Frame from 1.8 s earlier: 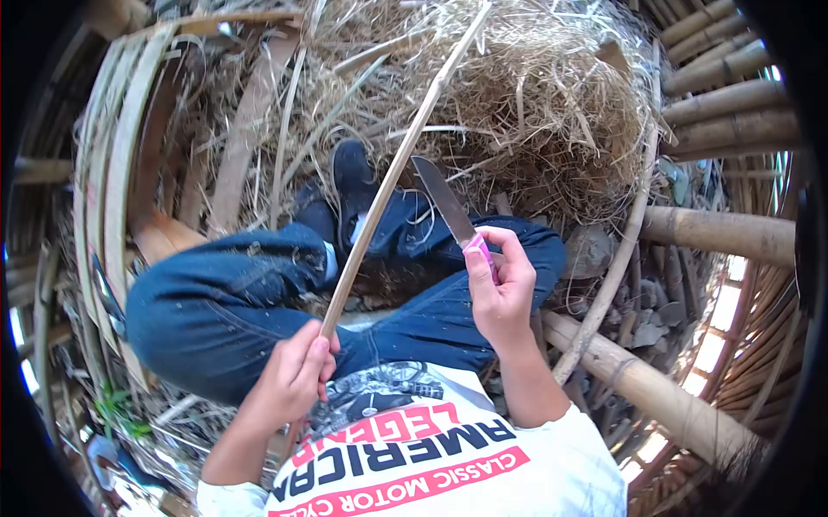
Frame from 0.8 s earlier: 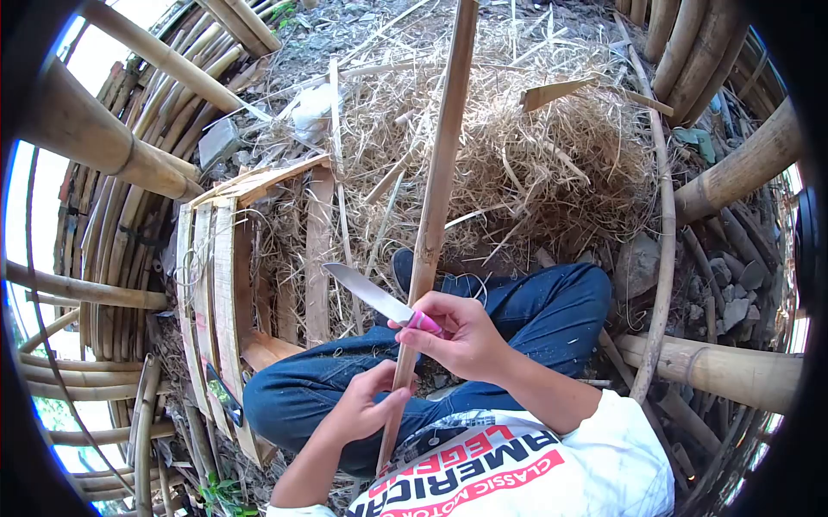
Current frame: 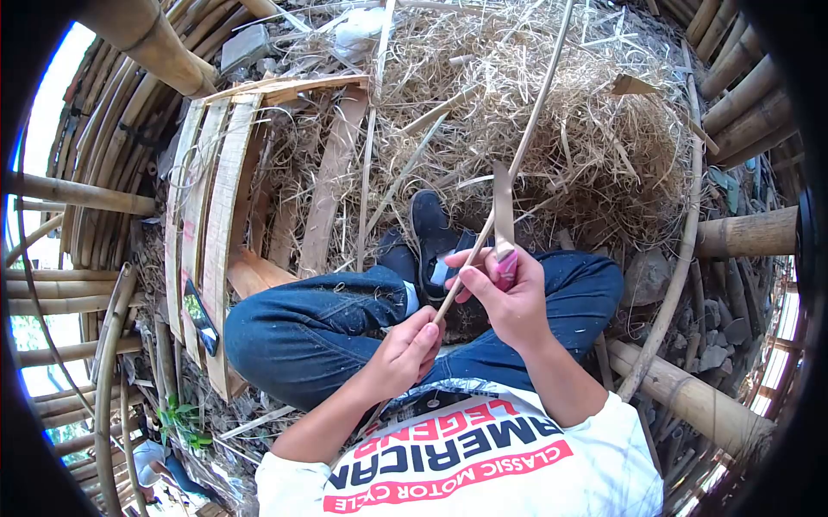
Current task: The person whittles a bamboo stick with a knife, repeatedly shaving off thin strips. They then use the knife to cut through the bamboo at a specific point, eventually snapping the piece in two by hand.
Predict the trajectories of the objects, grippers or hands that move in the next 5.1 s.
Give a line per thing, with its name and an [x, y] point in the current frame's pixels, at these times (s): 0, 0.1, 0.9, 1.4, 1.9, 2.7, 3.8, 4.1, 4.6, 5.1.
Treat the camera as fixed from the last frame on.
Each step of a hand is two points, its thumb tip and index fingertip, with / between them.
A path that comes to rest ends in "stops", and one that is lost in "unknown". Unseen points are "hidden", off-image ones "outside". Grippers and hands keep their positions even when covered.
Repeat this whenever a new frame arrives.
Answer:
long flat bamboo stick: [489, 226] [490, 229] [497, 253] [482, 266] [484, 267] [483, 267] [469, 279] [477, 285] [488, 295] [491, 292]
pink-handled knife: [505, 233] [516, 232] [526, 245] [487, 289] [505, 268] [472, 284] [487, 267] [477, 294] [492, 278] [487, 306]
left hand: [435, 319]/[440, 334] [430, 320]/[441, 335] [428, 344]/[423, 372] [443, 368]/[421, 364] [444, 368]/[428, 358] [449, 363]/[437, 352] [433, 367]/[430, 359] [433, 374]/[430, 364] [443, 377]/[440, 368] [445, 377]/[442, 369]
right hand: [467, 265]/[479, 271] [472, 259]/[498, 271] [502, 270]/[508, 271] [497, 286]/[518, 294] [514, 270]/[528, 278] [488, 283]/[501, 287] [496, 273]/[506, 274] [490, 292]/[502, 297] [510, 269]/[519, 275] [503, 297]/[513, 303]

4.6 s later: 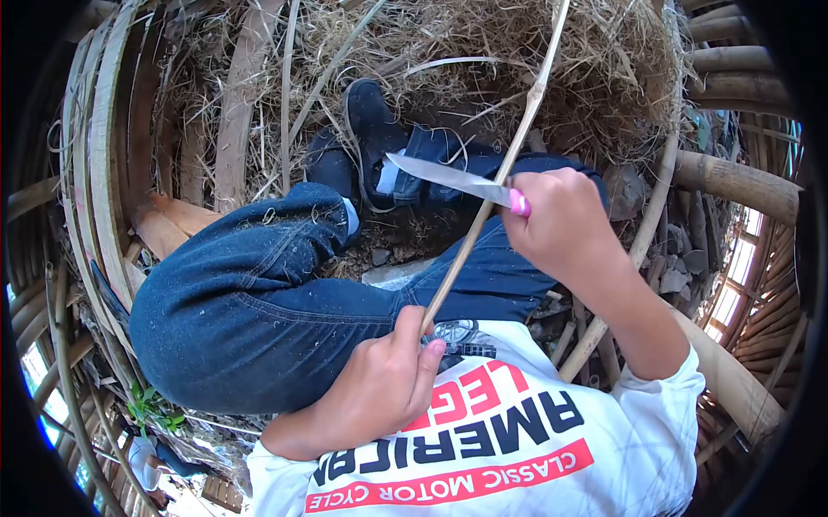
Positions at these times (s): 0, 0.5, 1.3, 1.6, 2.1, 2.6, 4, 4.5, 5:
long flat bamboo stick: [483, 215] [486, 208] [451, 208] [448, 214] [492, 176] [502, 77] [479, 85] [438, 134] [446, 145]
pink-handled knife: [484, 189] [477, 229] [521, 115] [514, 135] [531, 182] [544, 182] [508, 120] [456, 172] [464, 165]
left hand: [431, 338]/[424, 325] [434, 338]/[427, 326] [416, 321]/[404, 313] [400, 335]/[378, 316] [444, 305]/[440, 301] [403, 300]/[393, 337] [360, 308]/[389, 354] [391, 308]/[391, 306] [390, 297]/[389, 295]
right hand: [512, 176]/[521, 186] [502, 216]/[512, 223] [487, 144]/[477, 147] [470, 165]/[434, 168] [460, 222]/[397, 214] [511, 227]/[450, 178] [536, 190]/[518, 161] [450, 199]/[507, 184] [463, 190]/[516, 179]

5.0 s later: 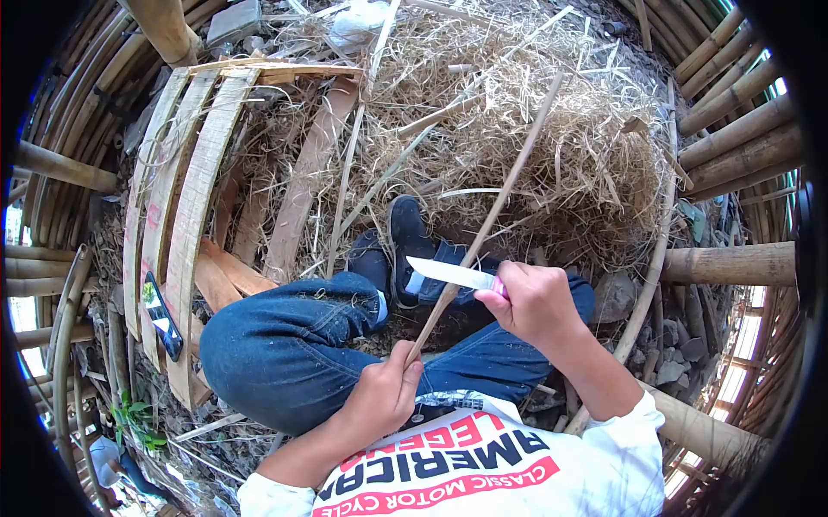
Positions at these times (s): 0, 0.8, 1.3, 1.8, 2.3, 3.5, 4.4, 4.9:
long flat bamboo stick: [464, 265] [470, 276] [488, 270] [483, 279] [479, 274] [465, 266] [455, 278] [457, 278]
pink-handled knife: [474, 279] [540, 217] [534, 225] [560, 183] [578, 165] [453, 283] [467, 269] [493, 229]
left hand: [416, 358]/[416, 358] [412, 374]/[413, 373] [415, 380]/[416, 378] [412, 392]/[411, 388] [404, 400]/[403, 399] [430, 345]/[425, 359] [422, 342]/[415, 342] [423, 345]/[414, 347]
right hand: [471, 294]/[505, 289] [534, 230]/[560, 242] [530, 240]/[556, 249] [563, 195]/[581, 210] [580, 174]/[598, 191] [476, 284]/[492, 291] [488, 263]/[499, 266] [510, 229]/[521, 234]

